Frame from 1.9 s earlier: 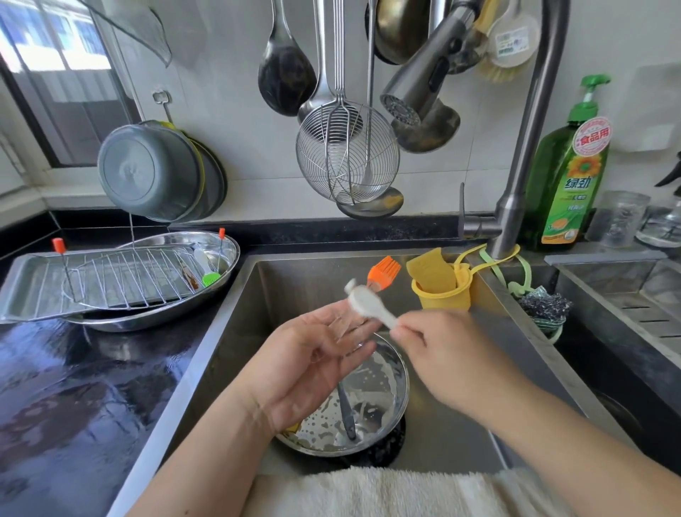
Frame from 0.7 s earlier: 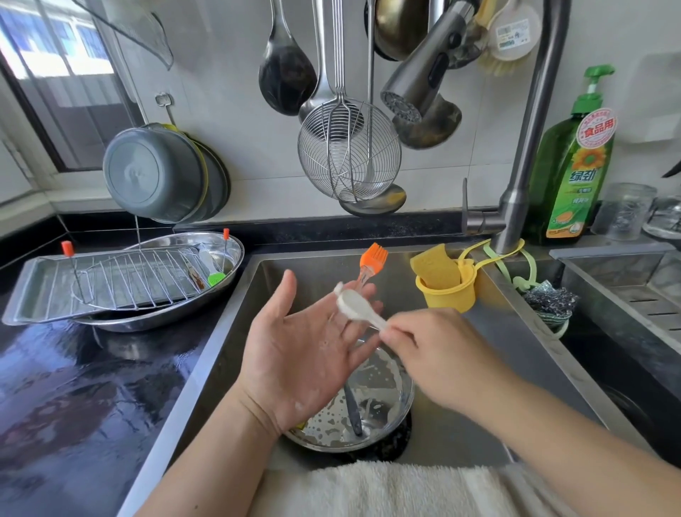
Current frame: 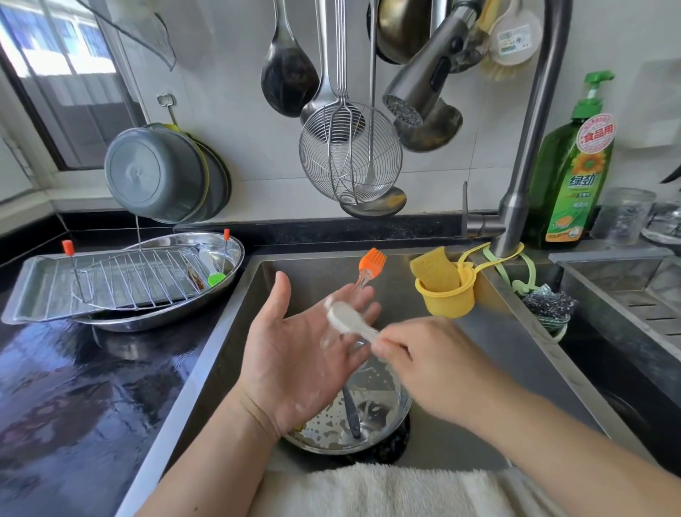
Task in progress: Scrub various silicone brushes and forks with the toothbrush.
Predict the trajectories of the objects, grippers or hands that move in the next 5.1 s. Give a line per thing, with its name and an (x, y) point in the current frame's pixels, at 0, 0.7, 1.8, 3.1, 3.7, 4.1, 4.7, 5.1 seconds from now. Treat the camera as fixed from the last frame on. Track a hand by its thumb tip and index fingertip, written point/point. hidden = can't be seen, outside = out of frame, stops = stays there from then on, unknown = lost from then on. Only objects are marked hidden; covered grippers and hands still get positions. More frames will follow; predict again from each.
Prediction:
white toothbrush-style scrub brush: (360, 326) (343, 345) (403, 290) (414, 287) (407, 292) (400, 292) (387, 312) (393, 303)
orange silicone brush with clear handle: (355, 291) (355, 287) (350, 308) (363, 309) (357, 313) (359, 316) (357, 316) (355, 310)
left hand: (287, 272)/(357, 292) (287, 271)/(361, 290) (331, 311)/(357, 328) (344, 321)/(353, 338) (338, 326)/(346, 342) (340, 327)/(348, 344) (338, 323)/(349, 338) (334, 326)/(352, 336)
right hand: (374, 343)/(399, 370) (362, 358)/(393, 386) (416, 303)/(431, 331) (431, 302)/(450, 332) (422, 308)/(444, 338) (412, 311)/(433, 340) (402, 323)/(427, 353) (408, 318)/(429, 345)

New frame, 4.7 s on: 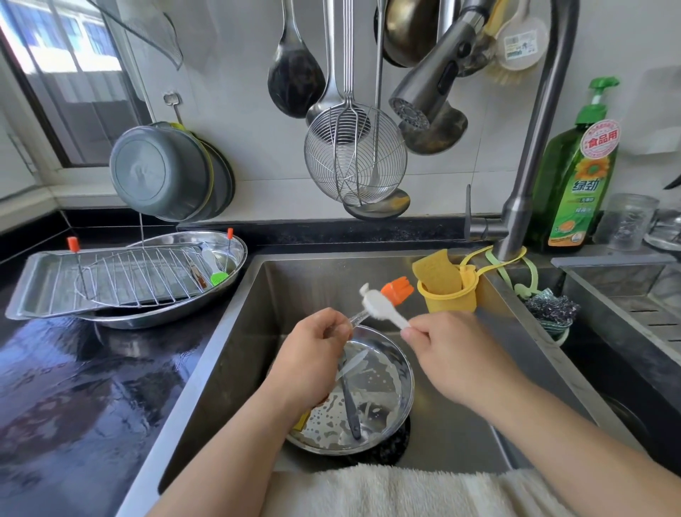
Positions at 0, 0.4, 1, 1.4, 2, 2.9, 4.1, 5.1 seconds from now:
white toothbrush-style scrub brush: (390, 313) (396, 305) (414, 297) (427, 292) (393, 309) (396, 306) (363, 332) (390, 311)
orange silicone brush with clear handle: (360, 317) (358, 311) (362, 314) (369, 318) (364, 313) (372, 310) (354, 291) (366, 316)
left hand: (341, 324)/(351, 339) (337, 327)/(355, 337) (339, 330)/(355, 345) (346, 326)/(362, 342) (350, 329)/(362, 341) (368, 355)/(386, 324) (301, 274)/(372, 301) (378, 328)/(393, 330)
right hand: (405, 324)/(430, 354) (411, 320)/(431, 347) (427, 310)/(447, 341) (438, 305)/(453, 335) (402, 327)/(421, 354) (403, 321)/(427, 347) (376, 345)/(409, 370) (399, 325)/(413, 347)

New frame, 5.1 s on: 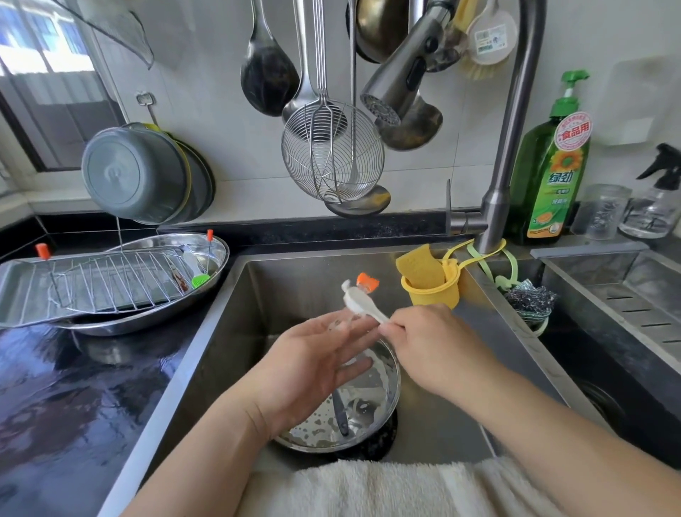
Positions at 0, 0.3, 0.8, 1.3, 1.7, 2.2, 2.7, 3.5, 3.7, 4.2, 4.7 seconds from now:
white toothbrush-style scrub brush: (370, 308) (384, 298) (364, 320) (379, 338) (356, 353) (287, 298) (270, 291) (351, 284) (388, 302) (383, 292) (358, 310)
orange silicone brush with clear handle: (349, 313) (355, 307) (342, 322) (325, 364) (335, 382) (340, 379) stops
green silicone brush with translucent handle: (195, 271) (195, 271) (195, 271) (195, 271) (195, 271) (199, 278) (203, 283) (241, 285) (317, 308) (334, 319) (333, 313)
left hand: (358, 325)/(374, 326) (344, 328)/(365, 324) (326, 329)/(340, 345) (319, 351)/(319, 378) (311, 389)/(309, 389) (181, 271)/(182, 273) (216, 263)/(186, 268) (239, 299)/(247, 312) (315, 316)/(328, 327) (328, 320)/(344, 333) (330, 320)/(347, 335)
right hand: (379, 321)/(394, 342) (393, 309)/(413, 335) (377, 330)/(401, 355) (388, 347)/(414, 363) (371, 365)/(396, 384) (308, 316)/(324, 334) (287, 304)/(292, 321) (366, 296)/(382, 320) (406, 307)/(406, 332) (393, 301)/(398, 328) (376, 315)/(387, 344)

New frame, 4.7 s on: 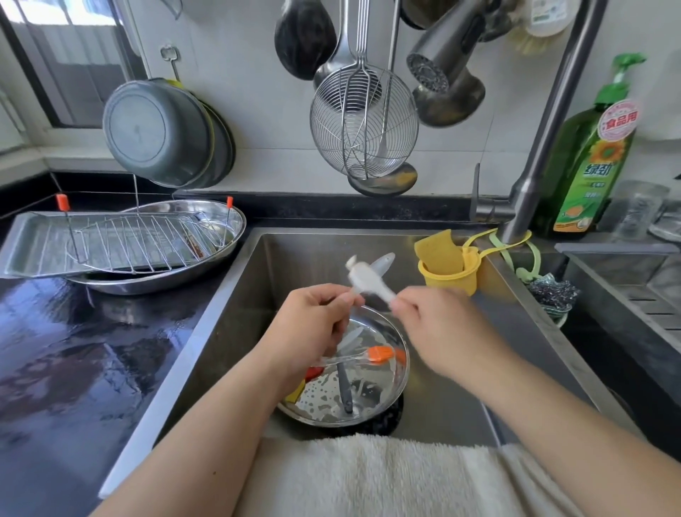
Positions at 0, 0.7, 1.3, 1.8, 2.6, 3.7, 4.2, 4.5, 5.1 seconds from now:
white toothbrush-style scrub brush: (379, 288) (366, 300) (351, 313) (358, 309) (356, 313) (347, 333) (361, 308) (356, 318) (362, 308)
green silicone brush with translucent handle: (352, 289) (356, 276) (358, 258) (326, 276) (324, 281) (327, 281) (339, 283) (338, 282) (362, 277)
left hand: (349, 296)/(367, 312) (351, 337)/(379, 282) (307, 246)/(361, 264) (323, 279)/(353, 284) (332, 284)/(350, 279) (334, 283)/(346, 270) (343, 294)/(358, 275) (331, 284)/(360, 274) (318, 255)/(375, 283)
right hand: (397, 295)/(406, 325) (384, 311)/(399, 342) (367, 323)/(388, 353) (380, 316)/(392, 346) (373, 323)/(387, 348) (368, 340)/(388, 364) (379, 317)/(404, 348) (375, 327)/(408, 350) (378, 319)/(397, 346)

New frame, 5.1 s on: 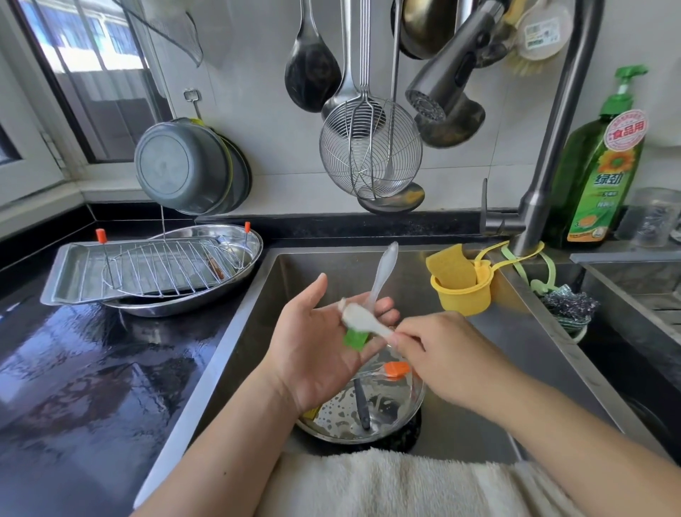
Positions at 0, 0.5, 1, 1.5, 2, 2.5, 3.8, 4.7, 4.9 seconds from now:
white toothbrush-style scrub brush: (373, 325) (368, 337) (383, 319) (406, 300) (397, 310) (427, 290) (386, 313) (414, 293) (372, 325)
green silicone brush with translucent handle: (372, 295) (388, 287) (378, 297) (378, 308) (372, 311) (367, 306) (374, 306) (364, 313) (372, 311)
left hand: (330, 276)/(385, 301) (359, 296)/(377, 303) (361, 332)/(362, 309) (365, 331)/(364, 313) (356, 326)/(357, 317) (353, 321)/(350, 312) (356, 312)/(350, 302) (353, 324)/(364, 316) (354, 333)/(370, 321)
right hand: (390, 336)/(409, 363) (382, 347)/(407, 376) (397, 328)/(412, 354) (420, 311)/(435, 338) (408, 322)/(424, 350) (438, 302)/(447, 331) (399, 326)/(409, 359) (424, 306)/(438, 333) (388, 333)/(404, 360)

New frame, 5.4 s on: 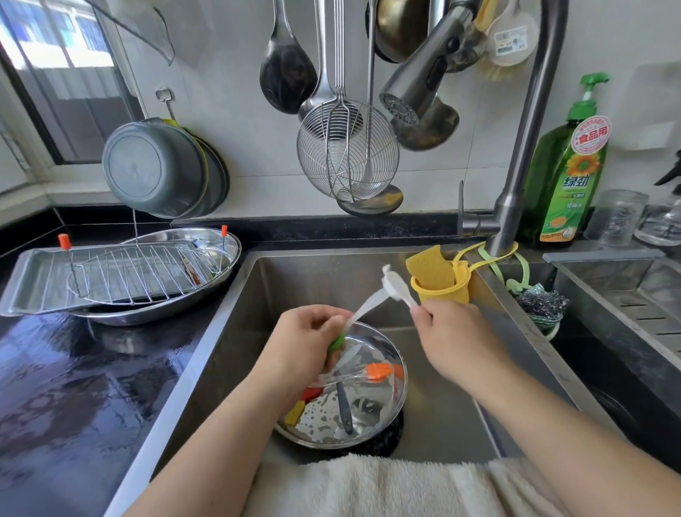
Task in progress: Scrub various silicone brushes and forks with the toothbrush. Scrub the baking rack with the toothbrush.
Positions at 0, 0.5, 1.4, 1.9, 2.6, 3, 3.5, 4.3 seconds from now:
white toothbrush-style scrub brush: (404, 294) (385, 309) (381, 328) (357, 338) (236, 304) (240, 282) (368, 258) (380, 278)
green silicone brush with translucent handle: (353, 318) (339, 321) (319, 355) (310, 375) (297, 404) stops
round wire baking rack with orange-tipped feet: (148, 272) (148, 272) (148, 272) (148, 272) (130, 271) (99, 270) (195, 347) (357, 346)
left hand: (336, 320)/(354, 323) (342, 324)/(348, 340) (321, 350)/(325, 354) (289, 344)/(305, 336) (55, 292)/(71, 296) outside (68, 293)/(90, 292) (307, 292)/(331, 297)
right hand: (415, 301)/(430, 334) (396, 316)/(417, 348) (393, 336)/(408, 361) (376, 353)/(387, 367) (257, 318)/(267, 337) (266, 300)/(275, 325) (388, 285)/(406, 305) (389, 302)/(398, 327)

